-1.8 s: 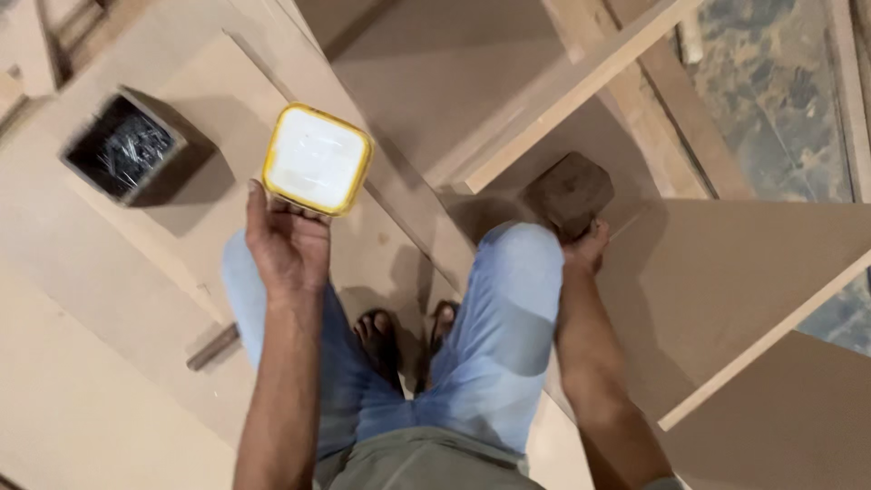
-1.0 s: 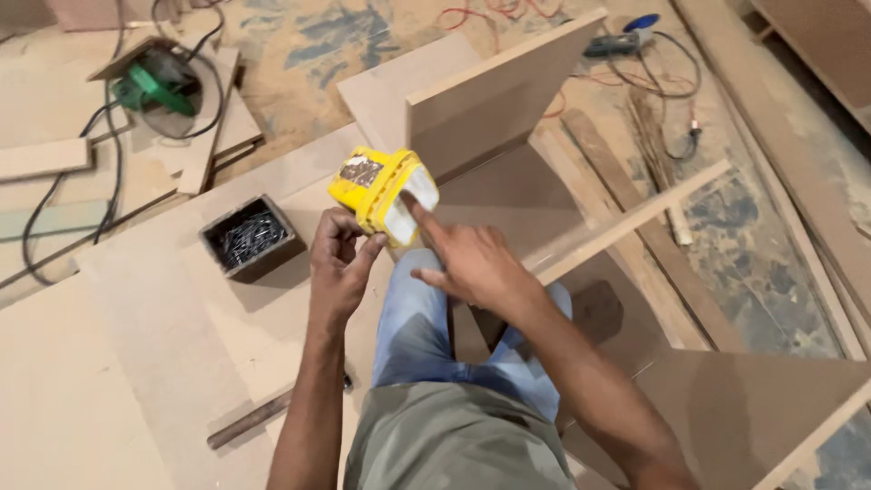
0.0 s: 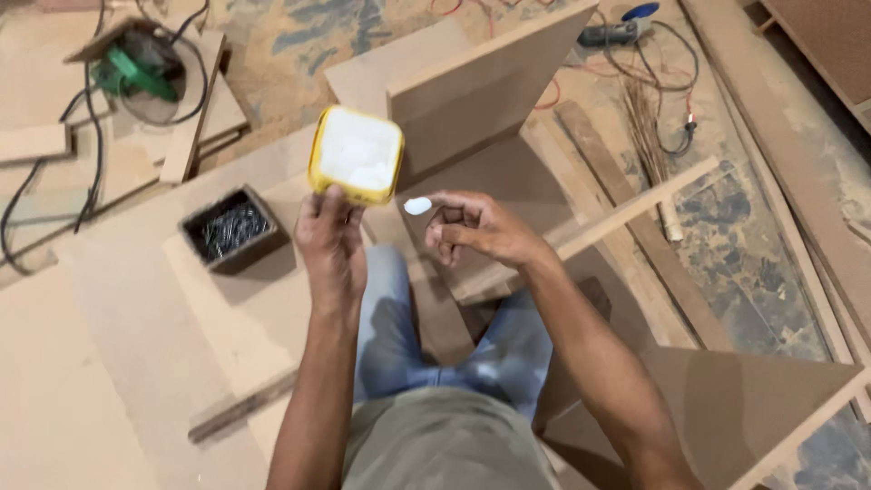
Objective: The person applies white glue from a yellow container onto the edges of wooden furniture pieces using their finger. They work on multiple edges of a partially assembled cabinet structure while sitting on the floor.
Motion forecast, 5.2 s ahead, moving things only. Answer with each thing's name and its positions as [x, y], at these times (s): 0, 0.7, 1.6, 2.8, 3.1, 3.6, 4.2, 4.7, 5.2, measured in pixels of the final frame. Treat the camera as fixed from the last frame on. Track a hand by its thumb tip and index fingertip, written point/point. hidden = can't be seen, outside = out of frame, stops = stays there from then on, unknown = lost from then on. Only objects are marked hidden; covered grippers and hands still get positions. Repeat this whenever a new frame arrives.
yellow glue container: [357, 155] [257, 222] [384, 174] [439, 147] [443, 145] [452, 138] [453, 146] [448, 137] [428, 137]
left hand: [331, 190]/[330, 180] [218, 270]/[241, 246] [322, 203]/[347, 211] [389, 170]/[412, 171] [391, 168]/[415, 169] [398, 165]/[418, 171] [401, 167]/[421, 174] [396, 166]/[423, 159] [376, 168]/[404, 156]
right hand: [437, 230]/[419, 199] [441, 225]/[424, 169] [563, 169]/[601, 124] [562, 198]/[545, 152] [605, 166]/[607, 120] [540, 209]/[552, 154] [534, 210]/[537, 154] [533, 210]/[543, 154] [517, 222]/[526, 163]

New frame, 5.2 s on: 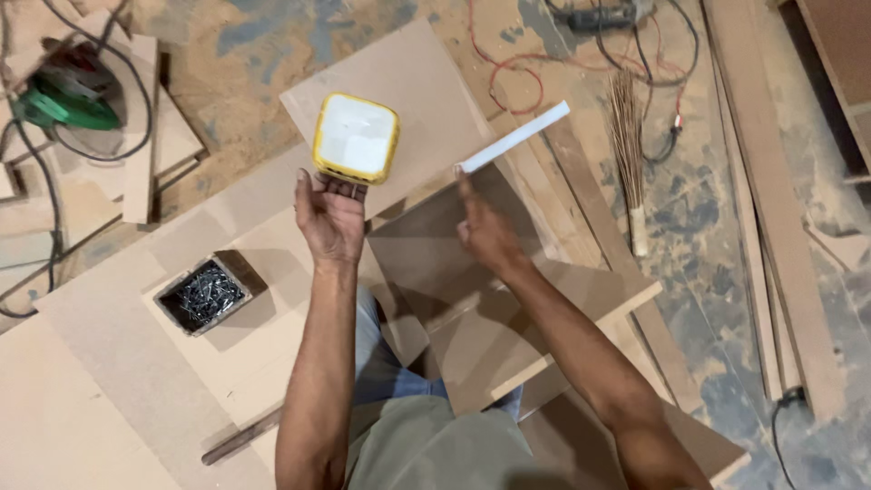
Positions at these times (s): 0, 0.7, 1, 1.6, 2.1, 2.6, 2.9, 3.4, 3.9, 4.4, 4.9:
yellow glue container: [355, 139] [355, 144] [386, 149] [386, 163] [342, 167] [330, 169] [323, 167] [321, 164] [368, 178] [345, 164] [309, 200]
left hand: [297, 174]/[331, 158] [293, 180]/[324, 167] [371, 187]/[359, 178] [371, 191]/[358, 185] [320, 203]/[319, 191] [304, 204]/[308, 201] [297, 208]/[301, 204] [297, 204]/[300, 199] [365, 216]/[345, 213] [330, 203]/[325, 196] [276, 239]/[290, 226]
right hand: [458, 223]/[462, 163] [464, 213]/[472, 156] [442, 221]/[430, 173] [435, 240]/[413, 205] [450, 223]/[456, 165] [447, 223]/[447, 164] [442, 228]/[441, 171] [418, 226]/[405, 171] [389, 250]/[369, 180] [416, 249]/[396, 224] [424, 266]/[416, 206]

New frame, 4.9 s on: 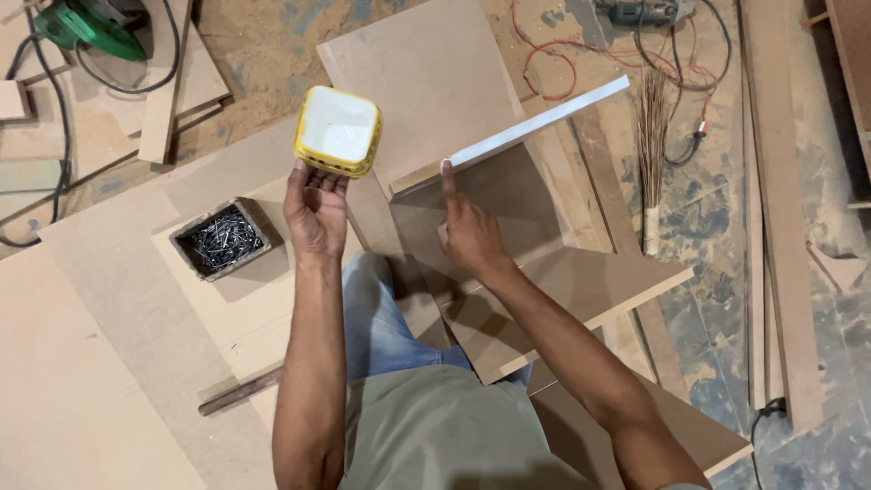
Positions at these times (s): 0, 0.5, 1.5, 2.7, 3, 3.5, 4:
yellow glue container: [338, 132] [325, 140] [322, 141] [324, 143] [312, 147] [311, 142] [314, 148]
left hand: [295, 168]/[312, 156] [287, 175]/[304, 163] [281, 177]/[296, 162] [305, 177]/[301, 171] [293, 183]/[292, 180] stops
right hand: [444, 227]/[451, 163] [434, 214]/[437, 151] [426, 229]/[415, 172] [428, 232]/[428, 167] [426, 227]/[422, 163] [411, 239]/[406, 173] [410, 236]/[404, 174]

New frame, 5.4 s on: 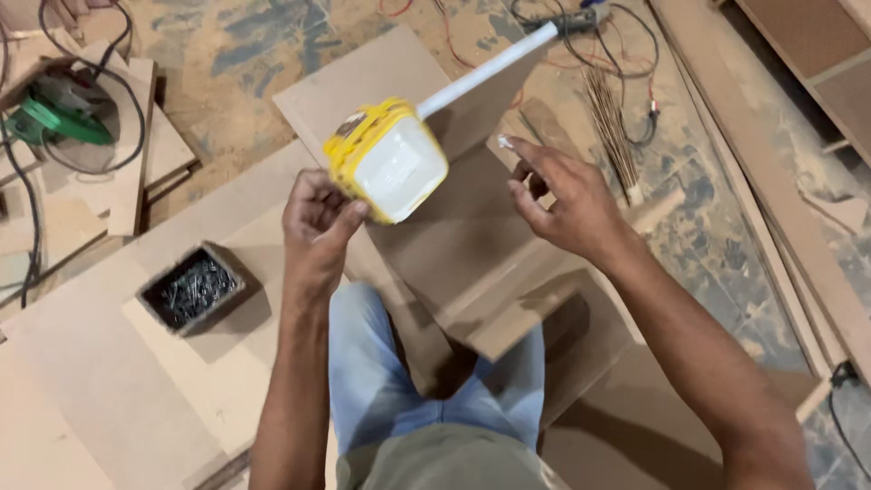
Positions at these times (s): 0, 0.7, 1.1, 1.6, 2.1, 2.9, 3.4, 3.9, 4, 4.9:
yellow glue container: [386, 162] [488, 189] [524, 194] [408, 188] [384, 205] [445, 197] [461, 189] [467, 202] stops
left hand: [362, 206]/[344, 187] [474, 227]/[453, 216] [491, 220]/[481, 206] [366, 222]/[372, 204] [339, 239]/[352, 221] [405, 218]/[410, 211] [420, 207]/[426, 199] [425, 217]/[431, 212] [423, 218]/[428, 213] [418, 215]/[427, 211]
right hand: [512, 188]/[507, 138] [506, 274]/[514, 197] [551, 301]/[544, 252] [485, 355]/[490, 301] [589, 246]/[612, 198] [589, 251]/[616, 204] [580, 261]/[602, 212] [578, 282]/[568, 234] [577, 286]/[576, 227] [589, 266]/[568, 225]

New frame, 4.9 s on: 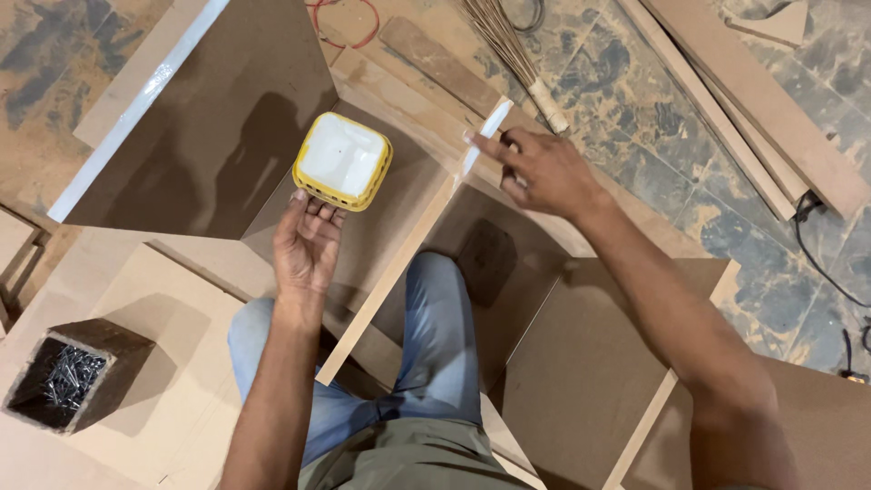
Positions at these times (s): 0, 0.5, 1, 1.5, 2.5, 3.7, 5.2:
yellow glue container: [342, 162] [335, 156] [328, 160] [349, 148] [342, 147] [339, 154] [355, 137]
left hand: [299, 196]/[310, 187] [295, 192]/[307, 182] [288, 196]/[300, 183] [309, 179]/[320, 167] [307, 181]/[315, 177] [304, 190]/[310, 185] [351, 192]/[327, 181]
right hand: [514, 170]/[471, 137] [503, 166]/[497, 146] [496, 185]/[483, 124] [487, 192]/[484, 118] [472, 229]/[445, 174] [478, 193]/[470, 140] [433, 208]/[384, 152]

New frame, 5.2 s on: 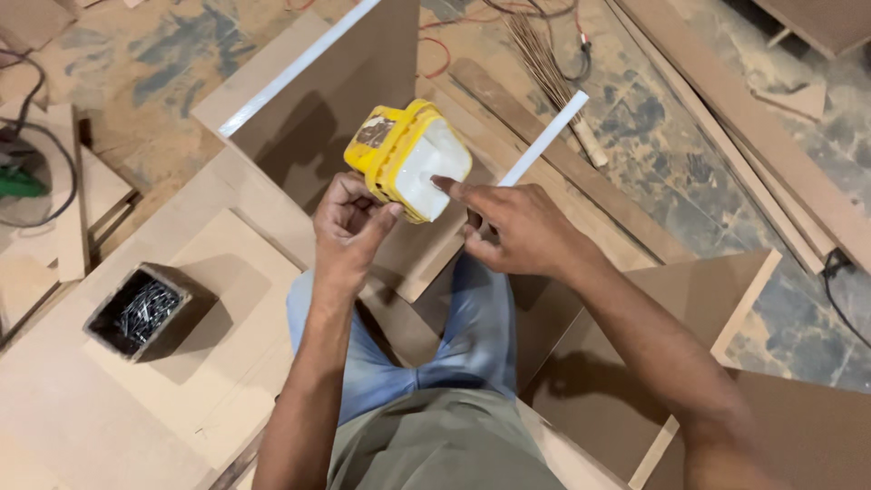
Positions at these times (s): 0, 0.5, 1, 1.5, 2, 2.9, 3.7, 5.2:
yellow glue container: [408, 161] [399, 153] [366, 181] [365, 188] [362, 186] [364, 186] [382, 180] [344, 187]
left hand: [397, 208]/[377, 196] [377, 192]/[366, 188] [337, 204]/[344, 202] [335, 213]/[340, 207] [331, 213]/[336, 210] [332, 214]/[337, 207] [380, 223]/[362, 215] [316, 216]/[323, 215]
right hand: [468, 231]/[434, 176] [492, 247]/[451, 217] [484, 251]/[491, 184] [485, 243]/[471, 185] [470, 297]/[434, 245] [461, 281]/[434, 223] [431, 245]/[397, 186] [469, 270]/[449, 210]

